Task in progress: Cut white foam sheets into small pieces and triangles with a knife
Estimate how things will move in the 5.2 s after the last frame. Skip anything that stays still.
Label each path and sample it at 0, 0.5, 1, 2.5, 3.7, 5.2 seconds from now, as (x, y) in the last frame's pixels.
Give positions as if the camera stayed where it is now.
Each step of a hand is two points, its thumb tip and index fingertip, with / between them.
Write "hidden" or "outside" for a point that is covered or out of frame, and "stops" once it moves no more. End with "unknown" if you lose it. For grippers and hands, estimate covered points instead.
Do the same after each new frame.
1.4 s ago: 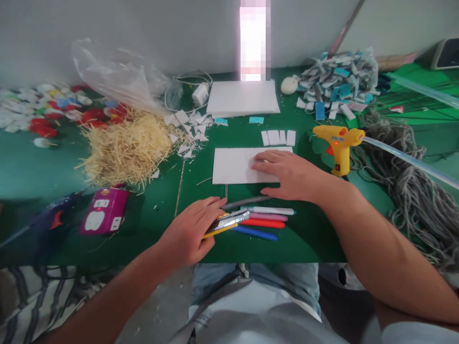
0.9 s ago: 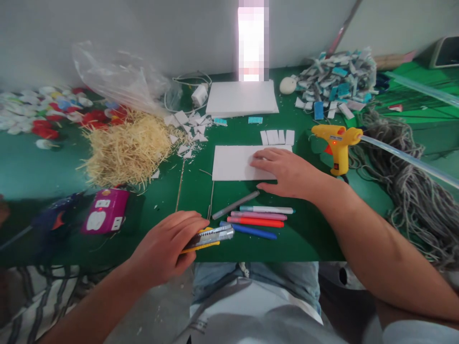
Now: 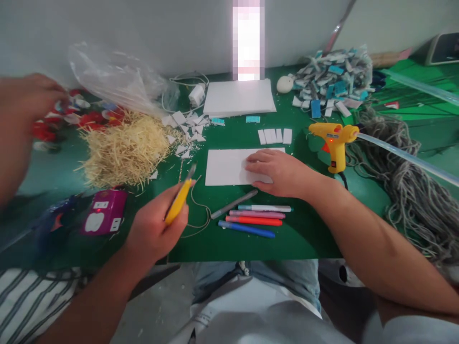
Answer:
yellow utility knife: (179, 198) (220, 127) (236, 137) (232, 136) (250, 142) (235, 131)
left hand: (186, 204)/(195, 187) (216, 132)/(218, 137) (233, 154)/(237, 144) (222, 147)/(229, 132) (245, 139)/(244, 138) (227, 113)/(223, 130)
right hand: (254, 181)/(244, 174) (251, 188)/(240, 178) (247, 211)/(249, 209) (244, 196)/(241, 191) (241, 196)/(239, 188) (287, 145)/(280, 120)

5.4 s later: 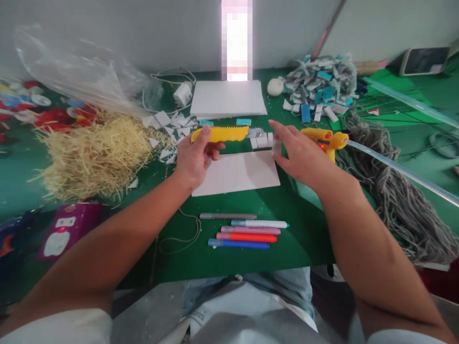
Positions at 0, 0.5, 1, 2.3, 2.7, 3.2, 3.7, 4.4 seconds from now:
yellow utility knife: (224, 135) (221, 131) (221, 133) (246, 167) stops
small white foam rectangle: (277, 140) hidden hidden (272, 157) (272, 157) (269, 155) (275, 142) (279, 137)
left hand: (213, 118)/(213, 134) (209, 117)/(209, 134) (208, 113)/(207, 133) (248, 170)/(251, 162) (249, 173)/(252, 166) (249, 173)/(252, 169) (249, 175)/(254, 172) (248, 172)/(252, 168)
right hand: (275, 154)/(264, 124) (273, 162)/(261, 131) (275, 158)/(262, 138) (275, 160)/(268, 159) (274, 160)/(268, 158) (269, 157)/(270, 158) (274, 145)/(276, 139) (292, 113)/(283, 130)

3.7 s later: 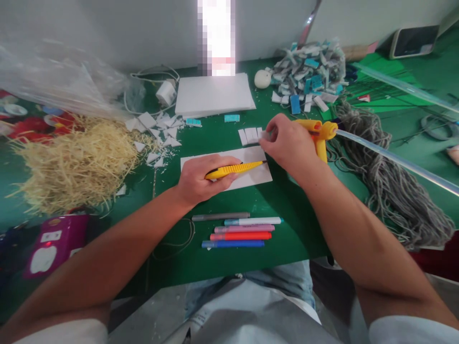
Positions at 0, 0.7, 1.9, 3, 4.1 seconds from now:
yellow utility knife: (235, 170) (234, 169) (241, 157) (238, 156) (253, 155)
left hand: (237, 173)/(243, 170) (236, 170)/(240, 166) (245, 154)/(246, 155) (239, 156)/(244, 155) (258, 158)/(266, 156)
right hand: (264, 140)/(265, 134) (275, 105)/(269, 124) (259, 189)/(252, 178) stops

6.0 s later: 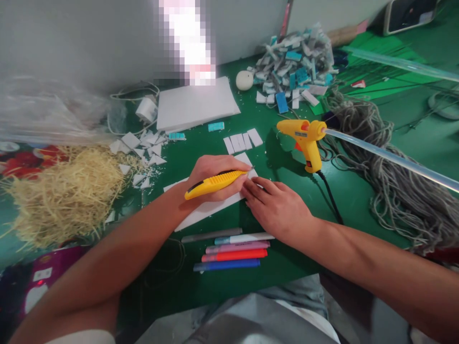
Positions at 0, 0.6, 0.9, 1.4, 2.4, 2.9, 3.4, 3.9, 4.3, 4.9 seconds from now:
yellow utility knife: (216, 183) (211, 184) (209, 188) (199, 195) (185, 211) (188, 207) (199, 195) (198, 191) (190, 196) (164, 211)
left hand: (244, 175)/(249, 175) (239, 177)/(246, 178) (238, 179)/(244, 180) (228, 186)/(239, 187) (212, 195)/(221, 195) (215, 195)/(224, 194) (227, 191)/(234, 185) (228, 186)/(235, 184) (218, 190)/(227, 187) (197, 200)/(208, 197)
right hand: (249, 198)/(240, 188) (251, 199)/(240, 188) (252, 199)/(240, 188) (254, 199)/(240, 189) (245, 202)/(239, 189) (237, 201)/(227, 169) (251, 190)/(239, 166) (247, 185)/(239, 161) stops

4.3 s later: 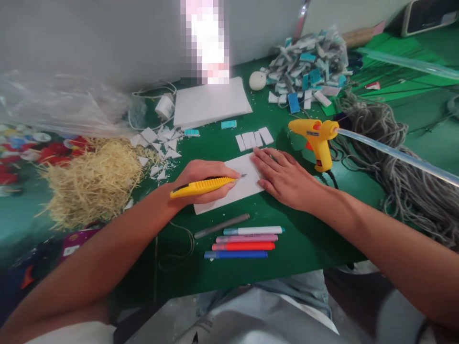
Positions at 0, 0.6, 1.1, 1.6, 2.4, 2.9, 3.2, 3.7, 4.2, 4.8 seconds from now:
yellow utility knife: (205, 186) (182, 199) (160, 209) (141, 221) (132, 226) (131, 229) (169, 204) (168, 205) (175, 208) (175, 208)
left hand: (231, 183)/(240, 180) (211, 191)/(222, 189) (191, 200)/(203, 198) (173, 205)/(190, 203) (166, 210)/(180, 205) (164, 202)/(167, 184) (167, 190)/(187, 179) (162, 196)/(182, 185) (220, 182)/(214, 164) (226, 187)/(224, 161)
right hand: (256, 181)/(249, 158) (257, 180)/(250, 158) (258, 181)/(249, 158) (258, 181)/(249, 158) (258, 181)/(249, 159) (259, 178)/(250, 160) (268, 167)/(265, 156) (265, 172)/(265, 156) (263, 179)/(267, 154) (266, 170)/(269, 150)

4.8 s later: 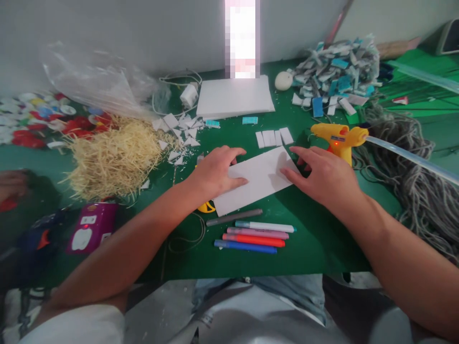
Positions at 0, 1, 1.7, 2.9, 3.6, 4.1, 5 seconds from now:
white foam sheet: (252, 181) (252, 183) (255, 182) (289, 144) (279, 164) (239, 144) (254, 186)
narrow white foam strip: hidden hidden hidden hidden hidden (327, 148) (314, 146)
left hand: (240, 180)/(242, 156) (245, 181)/(253, 148) (251, 180)/(256, 150) (281, 139)/(276, 135) (288, 165)/(275, 160) (263, 141)/(248, 146) (286, 199)/(273, 160)
right hand: (284, 168)/(288, 150) (285, 163)/(285, 147) (298, 154)/(294, 140) (293, 162)/(285, 154) (287, 176)/(276, 172) (313, 159)/(304, 169) (299, 148)/(293, 144)

